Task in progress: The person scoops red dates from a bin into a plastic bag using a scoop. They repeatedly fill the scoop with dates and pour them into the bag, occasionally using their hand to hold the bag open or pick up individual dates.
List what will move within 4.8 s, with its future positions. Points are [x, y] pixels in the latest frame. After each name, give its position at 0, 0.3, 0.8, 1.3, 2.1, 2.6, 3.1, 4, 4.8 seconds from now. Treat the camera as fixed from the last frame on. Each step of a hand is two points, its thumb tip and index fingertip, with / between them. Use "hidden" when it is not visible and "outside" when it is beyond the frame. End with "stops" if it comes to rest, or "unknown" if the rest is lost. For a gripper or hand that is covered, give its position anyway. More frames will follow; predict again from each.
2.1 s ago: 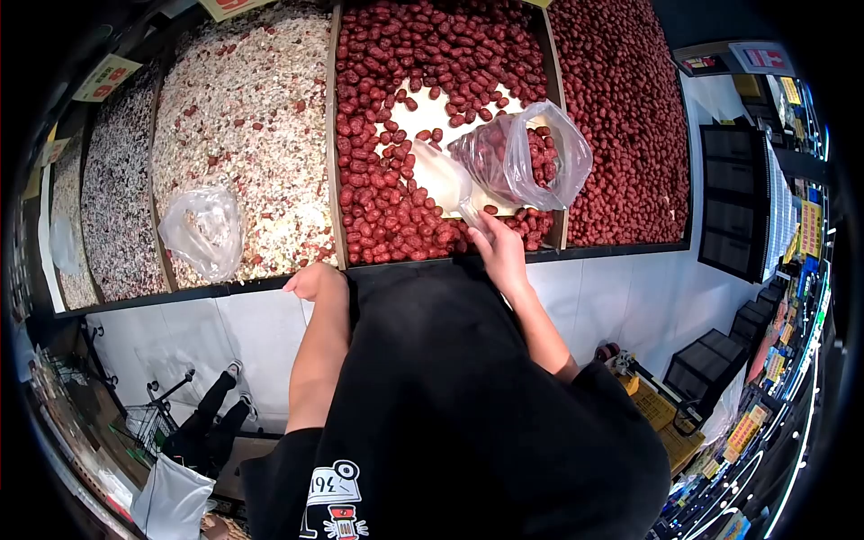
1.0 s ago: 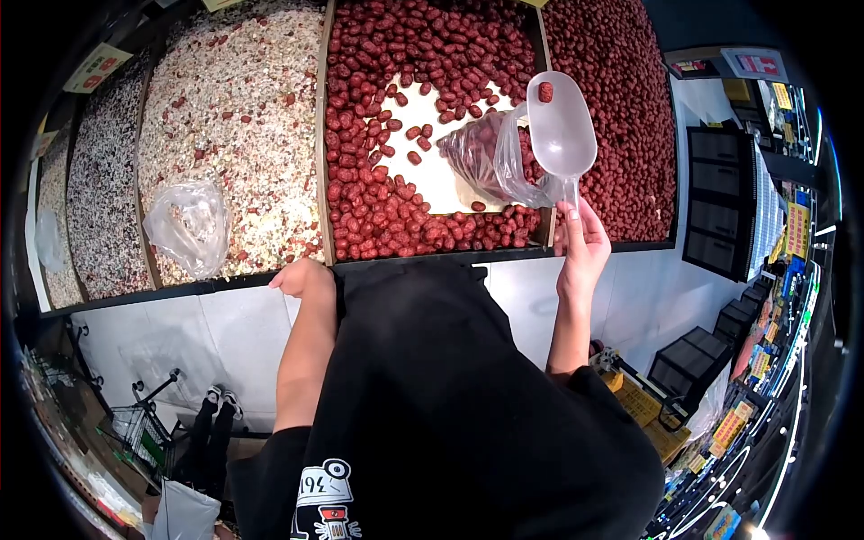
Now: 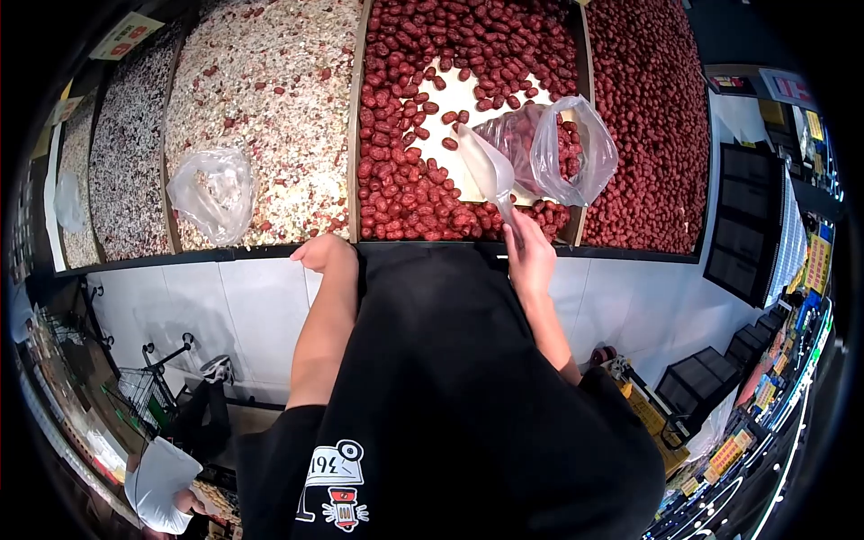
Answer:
translucent plastic scoop: [487, 167] [476, 165] [454, 151] [490, 139] [620, 161] [489, 153] [463, 153] [576, 132] [595, 140]
right hand: [510, 227]/[517, 210] [502, 220]/[509, 204] [489, 199]/[490, 189] [535, 213]/[532, 198] [603, 235]/[616, 225] [510, 217]/[517, 204] [492, 208]/[496, 196] [593, 223]/[593, 207] [580, 232]/[592, 218]

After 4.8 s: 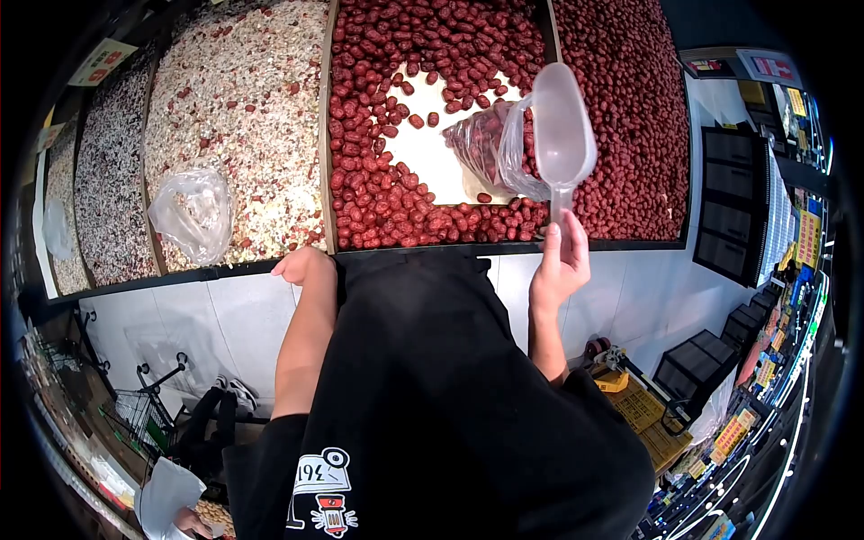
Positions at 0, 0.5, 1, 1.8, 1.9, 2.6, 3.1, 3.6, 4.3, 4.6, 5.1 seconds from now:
translucent plastic scoop: [563, 132] [447, 132] [422, 142] [424, 156] [428, 152] [442, 177] [451, 157] [581, 172] [485, 146] [434, 165] [431, 161]
left hand: [274, 271]/[304, 257] [273, 275]/[301, 260] [272, 275]/[299, 261] [335, 234]/[326, 241] [350, 214]/[335, 201] [362, 200]/[350, 196] [357, 196]/[348, 211] stops
right hand: [553, 227]/[565, 212] [468, 195]/[472, 179] [455, 191]/[456, 180] [449, 227]/[453, 214] [452, 231]/[456, 216] [467, 230]/[469, 220] [489, 237]/[488, 223] [578, 257]/[584, 243] [481, 246]/[489, 232] [447, 229]/[451, 217] [451, 221]/[456, 212]

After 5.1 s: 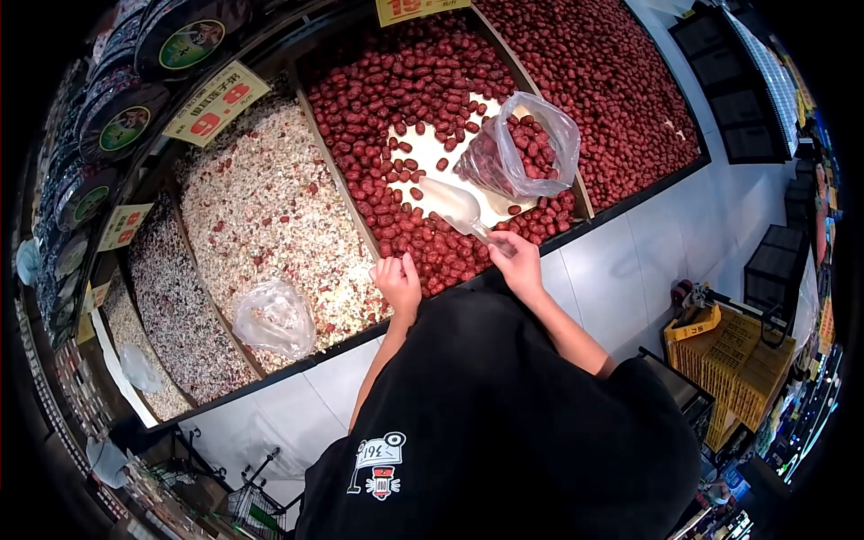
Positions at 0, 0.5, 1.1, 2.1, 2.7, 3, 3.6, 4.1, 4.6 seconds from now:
translucent plastic scoop: [452, 204] [437, 198] [461, 191] [601, 169] [512, 188] [488, 174] [460, 187] [440, 190] [444, 180]
left hand: [407, 254]/[405, 269] [406, 255]/[404, 269] [406, 257]/[405, 272] [419, 282]/[417, 297] [411, 281]/[413, 299] stops
right hand: [491, 246]/[492, 236] [478, 228]/[477, 221] [515, 248]/[512, 238] [613, 233]/[615, 222] [557, 252]/[557, 242] [522, 229]/[518, 220] [500, 225]/[495, 217] [485, 217]/[478, 211] [506, 212]/[497, 206]

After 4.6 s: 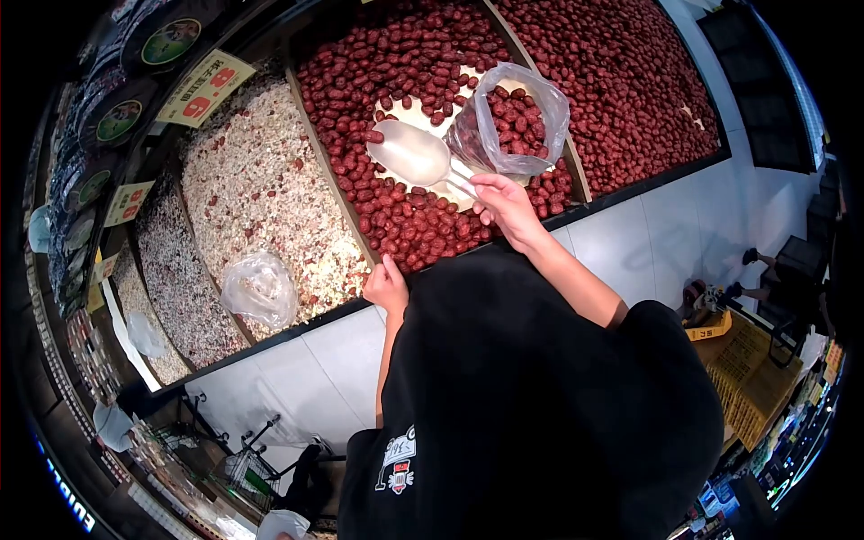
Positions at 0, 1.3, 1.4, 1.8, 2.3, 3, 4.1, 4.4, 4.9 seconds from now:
translucent plastic scoop: [413, 155] [499, 124] [466, 135] [446, 144] [444, 140] [422, 167] [483, 98] [559, 96] [574, 92]
left hand: [385, 256]/[388, 275] [387, 256]/[390, 275] [387, 256]/[390, 275] [385, 255]/[389, 273] [385, 256]/[388, 276] [385, 257]/[389, 276] [384, 257]/[387, 277] [407, 216]/[408, 232] [507, 133]/[486, 138]
right hand: [478, 190]/[471, 183] [539, 206]/[540, 195] [510, 204]/[507, 194] [478, 195]/[474, 188] [478, 195]/[474, 187] [468, 199]/[464, 189] [554, 175]/[552, 163] [600, 182]/[600, 172] [597, 190]/[598, 178]

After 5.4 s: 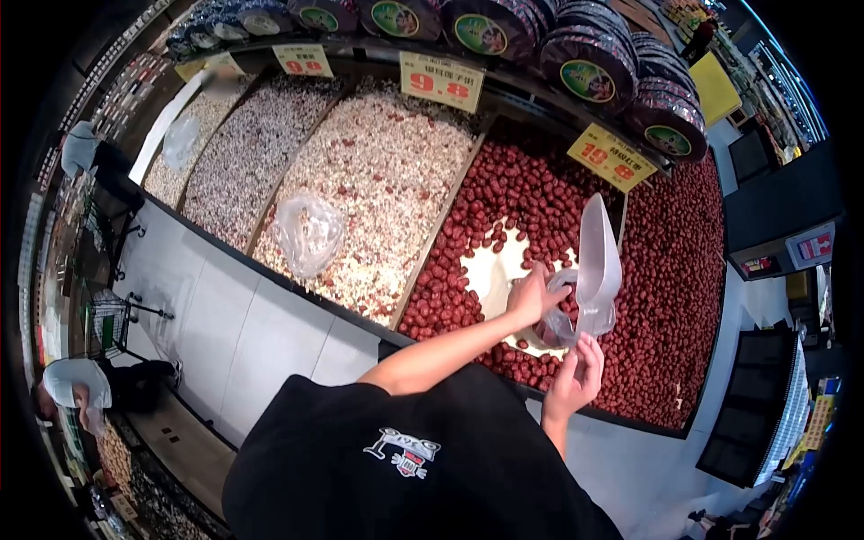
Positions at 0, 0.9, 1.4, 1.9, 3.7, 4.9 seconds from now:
translucent plastic scoop: [598, 263] [515, 273] [512, 276] [502, 274] [500, 275] [483, 268]
left hand: [561, 289]/[544, 282] [409, 311]/[403, 334] [396, 307]/[395, 332] stops
right hand: [574, 351]/[580, 342] [514, 315]/[515, 306] [509, 320]/[510, 314] [500, 325]/[502, 317] [500, 327]/[504, 317] [505, 307]/[503, 301]

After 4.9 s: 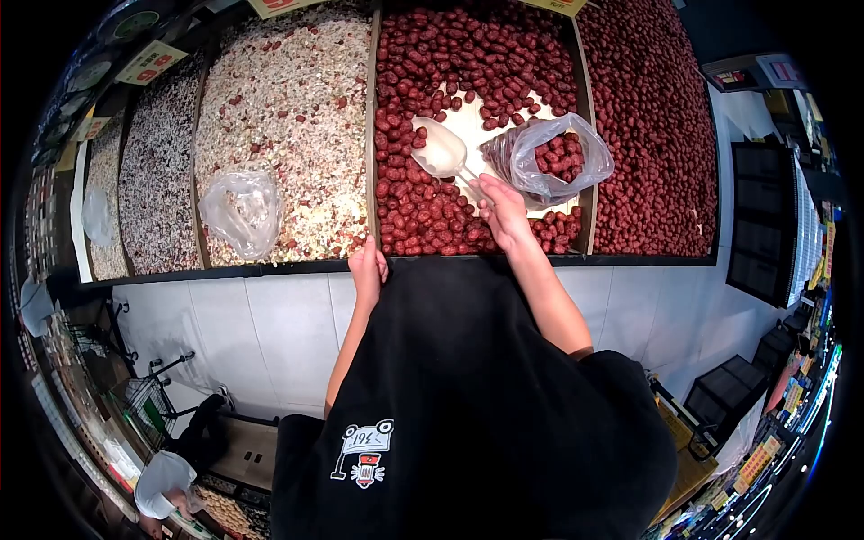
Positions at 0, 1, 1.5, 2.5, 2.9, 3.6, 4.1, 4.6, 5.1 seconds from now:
translucent plastic scoop: [440, 150] [515, 207] [536, 222] [435, 175] [419, 157] [469, 127] [464, 125] [513, 40] [469, 12]
right hand: [484, 183]/[479, 177] [567, 243]/[562, 234] [584, 252]/[579, 247] [479, 207]/[472, 201] [435, 200]/[432, 202] [470, 190]/[480, 169] [489, 202]/[499, 172] [560, 90]/[556, 67] [499, 37]/[494, 24]

